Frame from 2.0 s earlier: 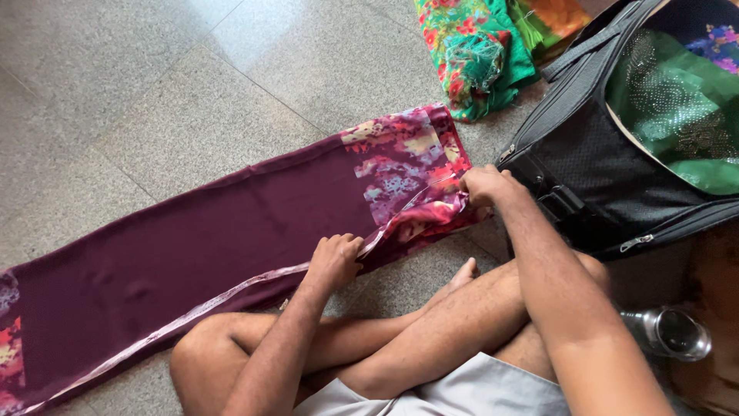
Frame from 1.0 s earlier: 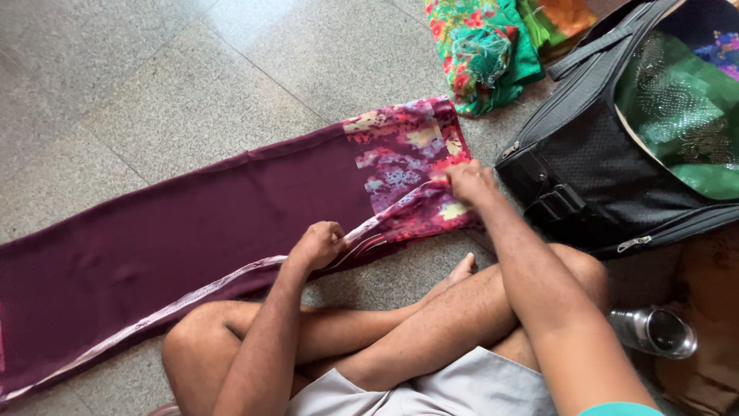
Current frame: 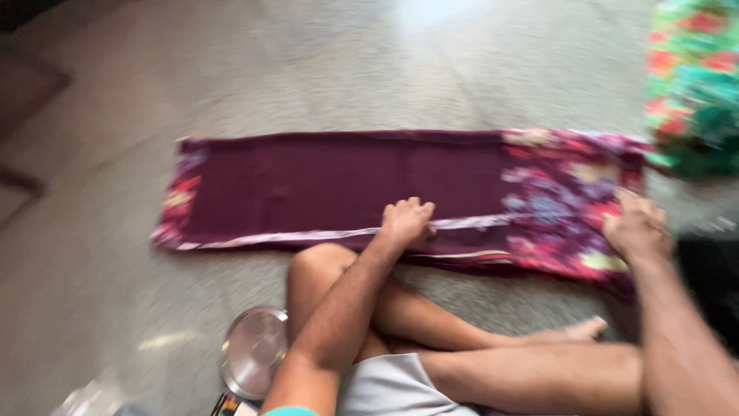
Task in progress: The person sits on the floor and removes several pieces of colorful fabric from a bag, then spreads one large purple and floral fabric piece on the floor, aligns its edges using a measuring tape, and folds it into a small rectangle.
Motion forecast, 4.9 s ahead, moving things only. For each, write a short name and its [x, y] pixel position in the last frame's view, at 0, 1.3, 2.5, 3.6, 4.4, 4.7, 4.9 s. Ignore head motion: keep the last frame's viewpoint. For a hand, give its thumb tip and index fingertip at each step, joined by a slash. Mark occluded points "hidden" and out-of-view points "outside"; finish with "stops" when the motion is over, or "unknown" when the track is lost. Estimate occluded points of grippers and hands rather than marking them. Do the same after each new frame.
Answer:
purple floral fabric: [387, 194] [351, 186] [387, 190] [365, 180] [374, 174] [388, 171] [391, 167]
left hand: [431, 231]/[425, 213] [278, 206]/[256, 184] [353, 203]/[343, 167] [300, 217]/[286, 186] [451, 233]/[453, 206] [509, 248]/[506, 238] [511, 223]/[503, 223]
right hand: [606, 215]/[621, 188] [563, 219]/[586, 190] [472, 202]/[482, 169] [598, 251]/[594, 243] [625, 235]/[619, 233] [623, 239]/[619, 239] [607, 239]/[604, 239]

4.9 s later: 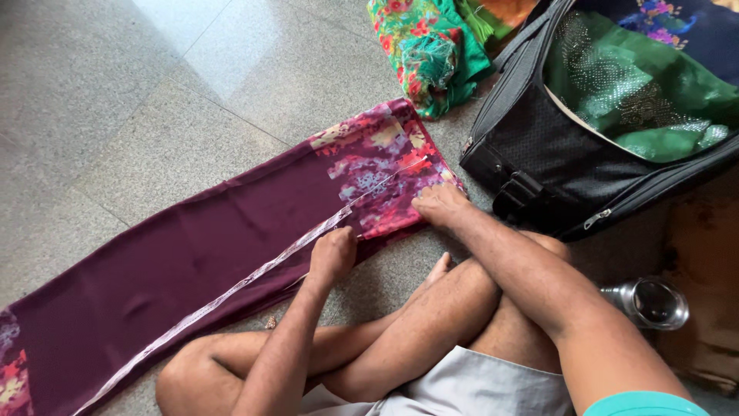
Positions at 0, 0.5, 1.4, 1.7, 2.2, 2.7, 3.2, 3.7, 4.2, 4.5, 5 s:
purple floral fabric: [225, 254] [221, 258] [235, 251] [243, 246] [247, 244] [247, 243] [243, 242] [237, 253] [235, 248] [241, 242] [236, 246]
left hand: [354, 238]/[349, 242] [351, 237]/[346, 237] [428, 226]/[426, 215] [449, 206]/[444, 207] [434, 208]/[436, 204] [420, 180]/[418, 176] [371, 163]/[372, 158] [369, 185]/[360, 171] [386, 188]/[385, 174] [413, 198]/[420, 187] [408, 219]/[405, 211]
right hand: [425, 208]/[425, 209] [431, 216]/[422, 207] [440, 163]/[439, 149] [428, 158]/[428, 142] [424, 158]/[423, 140] [424, 162]/[424, 142] [428, 211]/[427, 211] [433, 211]/[431, 211] [448, 194]/[440, 195] [461, 192]/[450, 187] [456, 190]/[453, 187]

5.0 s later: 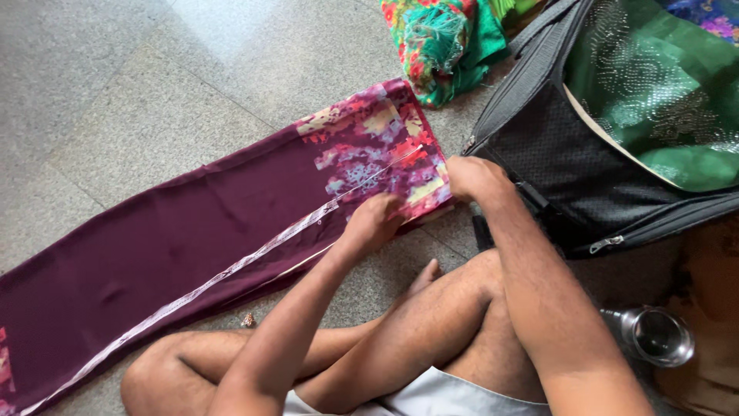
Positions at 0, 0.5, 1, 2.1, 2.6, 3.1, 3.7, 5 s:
purple floral fabric: [214, 235] [220, 236] [212, 241] [201, 254] [207, 258] [215, 252] [204, 257] [204, 257]
small gold hair clip: [247, 320] [247, 320] [247, 320] [247, 320] [247, 320] [247, 320] hidden [353, 266]
left hand: [403, 215]/[401, 206] [390, 245]/[386, 209] [395, 254]/[378, 212] [183, 314]/[151, 287] [168, 324]/[136, 303] [168, 333]/[133, 317] [169, 326]/[132, 314] [160, 318]/[140, 306]
right hand: [460, 187]/[458, 182] [441, 165]/[444, 161] [419, 192]/[417, 182] [314, 261]/[301, 227] [375, 198]/[383, 166] [376, 186]/[384, 153] [268, 337]/[271, 334] [351, 280]/[348, 274]

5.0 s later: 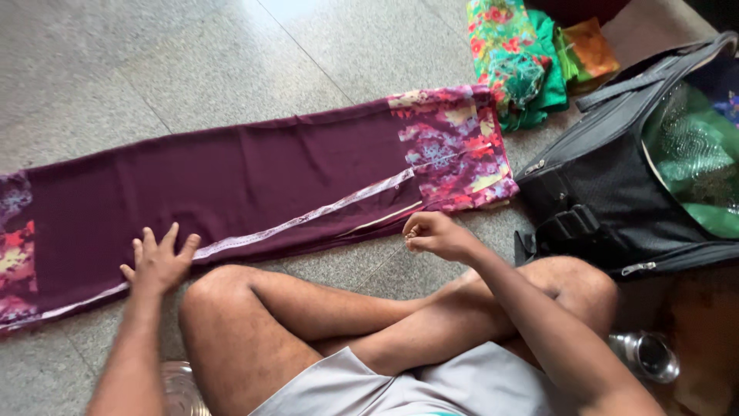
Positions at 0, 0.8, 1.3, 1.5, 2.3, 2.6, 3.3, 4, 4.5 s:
small gold hair clip: [413, 232] [452, 248] [454, 235] [465, 237] [513, 242] [520, 243] [467, 231] [413, 202] hidden
left hand: [197, 238]/[173, 223] [450, 257]/[451, 246] [458, 249]/[456, 232] [471, 253]/[468, 232] [517, 258]/[520, 236] [522, 264]/[526, 238] [468, 238]/[467, 221] [424, 201]/[428, 194] [432, 197]/[423, 197]
right hand: [409, 244]/[406, 239] [466, 259]/[457, 247] [467, 244]/[460, 236] [481, 244]/[474, 234] [533, 249]/[524, 233] [546, 245]/[530, 237] [487, 242]/[488, 230] [693, 129]/[722, 130] [679, 136]/outside

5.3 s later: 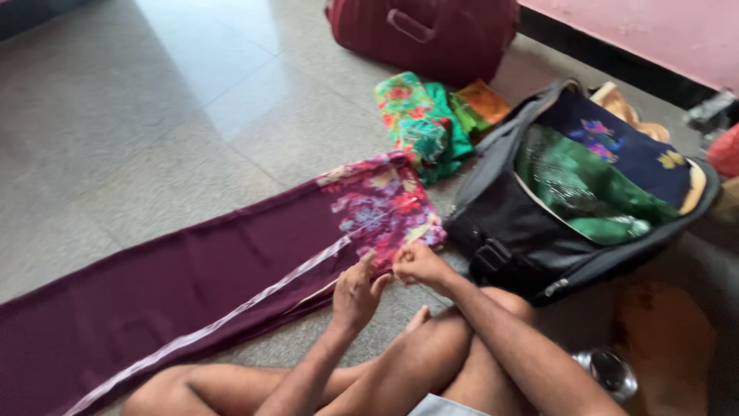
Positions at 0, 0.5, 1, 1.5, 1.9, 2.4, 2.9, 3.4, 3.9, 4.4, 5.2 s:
purple floral fabric: [219, 283] [219, 283] [214, 303] [211, 298] [210, 298] [236, 286] [301, 262] [304, 259] [300, 255] [325, 250] [324, 240]
left hand: [387, 279]/[372, 254] [145, 353]/[113, 349] [36, 412]/outside outside outside [5, 354]/outside [288, 300]/[286, 288] [298, 288]/[296, 289] [362, 255]/[360, 256] [409, 239]/[405, 230] [284, 251]/[260, 227]
right hand: [395, 269]/[397, 270] [377, 292]/[377, 284] [286, 286]/[277, 258] [292, 286]/[289, 255] [290, 286]/[289, 253] [284, 285]/[285, 253] [298, 244]/[292, 250] [296, 232]/[298, 228] [339, 191]/[332, 177] [398, 184]/[391, 174] [344, 237]/[349, 207]

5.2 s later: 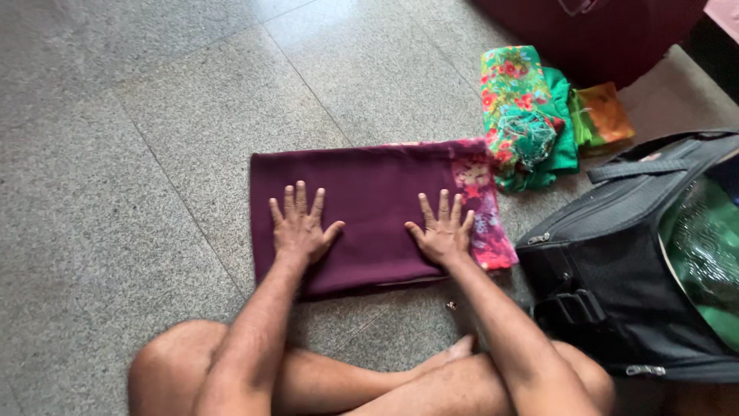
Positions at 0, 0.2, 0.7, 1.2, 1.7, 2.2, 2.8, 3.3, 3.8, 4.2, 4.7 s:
purple floral fabric: [379, 217] [340, 237] [330, 249] [330, 243] [331, 243] [333, 244] [327, 244] [322, 242] [336, 242] stops
left hand: [341, 225]/[319, 189] [303, 249]/[285, 208] [264, 234]/[249, 198] [269, 231]/[245, 192] [267, 231]/[242, 194] [270, 231]/[245, 193] [260, 231]/[239, 195] [262, 283]/[249, 246] [238, 304]/[246, 294] [231, 310]/[236, 301] [264, 306]/[244, 266]
right hand: [408, 226]/[423, 193] [372, 244]/[387, 212] [320, 240]/[319, 207] [409, 177]/[404, 158] [410, 188]/[411, 188] [334, 189]/[336, 172] [409, 208]/[425, 183] [444, 285]/[438, 267] [450, 284]/[447, 280] [455, 289]/[450, 285] [428, 287]/[437, 254]

